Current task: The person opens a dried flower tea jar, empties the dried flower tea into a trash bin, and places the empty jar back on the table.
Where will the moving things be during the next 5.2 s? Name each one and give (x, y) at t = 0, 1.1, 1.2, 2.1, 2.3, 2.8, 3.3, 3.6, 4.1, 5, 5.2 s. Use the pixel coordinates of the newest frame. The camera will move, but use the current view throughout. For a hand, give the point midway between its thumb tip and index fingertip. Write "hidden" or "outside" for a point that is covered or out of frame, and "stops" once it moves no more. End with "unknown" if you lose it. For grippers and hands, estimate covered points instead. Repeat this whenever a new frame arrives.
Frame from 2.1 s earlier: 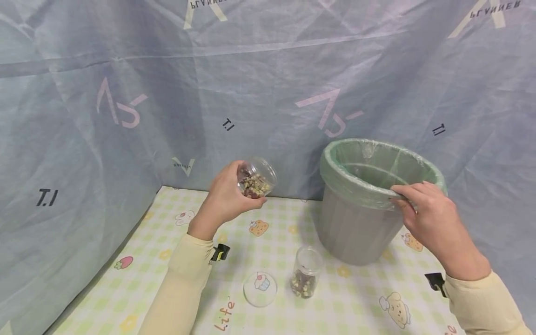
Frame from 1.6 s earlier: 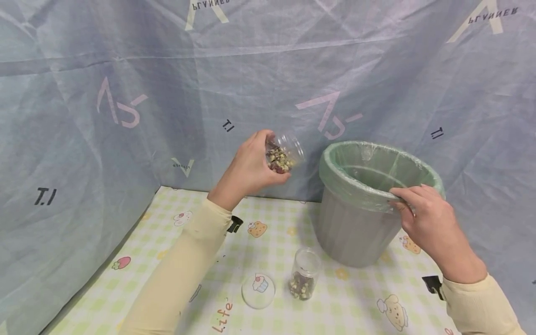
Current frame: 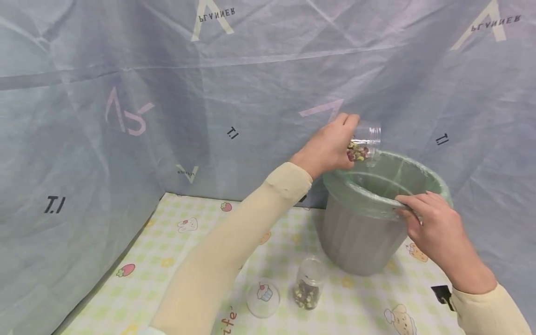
short wide clear plastic jar: (363, 142) (373, 151) (374, 151) (375, 154) (376, 156) (375, 158) (376, 159) (377, 160) (379, 161) (381, 166) (382, 169)
left hand: (355, 142) (366, 139) (366, 139) (370, 140) (372, 142) (373, 142) (374, 143) (376, 145) (378, 147) (384, 153) (387, 157)

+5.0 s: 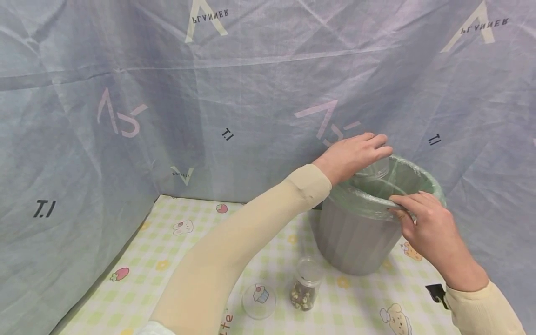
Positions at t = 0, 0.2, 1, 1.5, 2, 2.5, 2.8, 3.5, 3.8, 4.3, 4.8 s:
short wide clear plastic jar: (374, 167) (376, 169) (380, 176) (380, 172) (377, 157) (373, 156) (367, 152) (321, 161) (303, 176) (284, 192) (268, 210)
left hand: (377, 154) (380, 157) (390, 162) (385, 158) (374, 149) (363, 152) (361, 155) (324, 163) (305, 179) (287, 193) (272, 212)

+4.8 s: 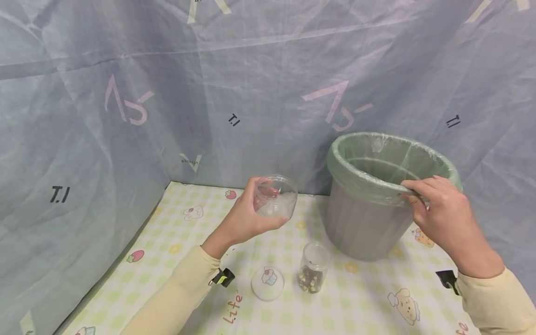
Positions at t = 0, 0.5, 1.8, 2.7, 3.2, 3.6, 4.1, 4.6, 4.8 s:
short wide clear plastic jar: (275, 198) (269, 217) (249, 244) (236, 263) (235, 266) stops
left hand: (279, 200) (271, 219) (250, 244) (235, 265) (234, 269) (233, 270) (233, 269) (233, 262) (236, 256)

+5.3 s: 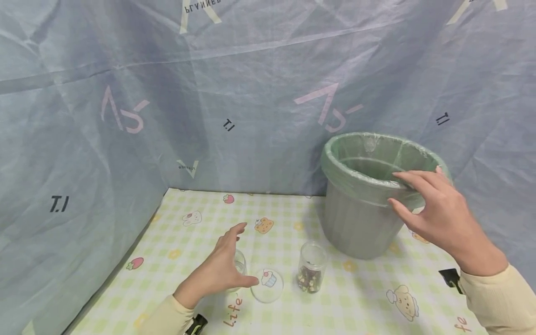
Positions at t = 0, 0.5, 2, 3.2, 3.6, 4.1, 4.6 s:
tall clear jar of dried flower tea: (311, 269) (311, 269) (310, 266) (302, 253) (297, 245) (294, 238) (294, 236)
small clear screw lid: (313, 253) (313, 253) (314, 254) (309, 241) (307, 233) (311, 228) (313, 229)
left hand: (252, 251) (277, 250) (316, 275) (306, 266) (298, 252) (295, 245) (293, 242)
right hand: (396, 189) (398, 189) (397, 206) (387, 219) (377, 221) (355, 223) (334, 227)

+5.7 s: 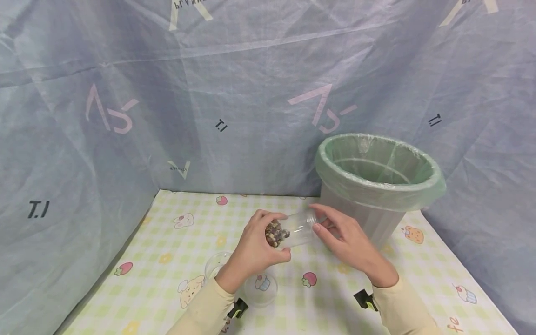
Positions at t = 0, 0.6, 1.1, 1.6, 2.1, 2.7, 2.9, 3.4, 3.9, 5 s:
left hand: (290, 235) (290, 239) (287, 240) (285, 240) (286, 241) (285, 242) (284, 243) (284, 246) stops
right hand: (313, 217) (309, 221) (308, 222) (308, 222) (308, 222) (307, 223) (306, 224) (304, 227) (303, 227) (304, 232)

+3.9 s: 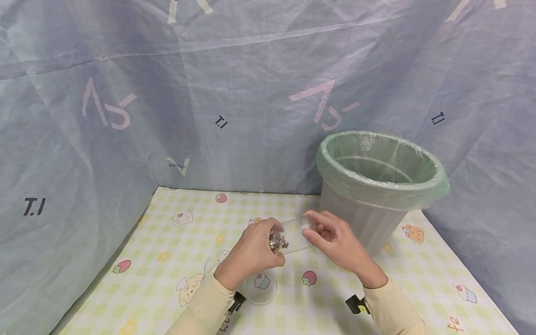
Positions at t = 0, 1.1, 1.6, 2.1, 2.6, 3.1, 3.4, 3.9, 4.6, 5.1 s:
right hand: (304, 226) (305, 231) (304, 235) (305, 240) (306, 241) (305, 234) (305, 227) (306, 226) (306, 230) (306, 231)

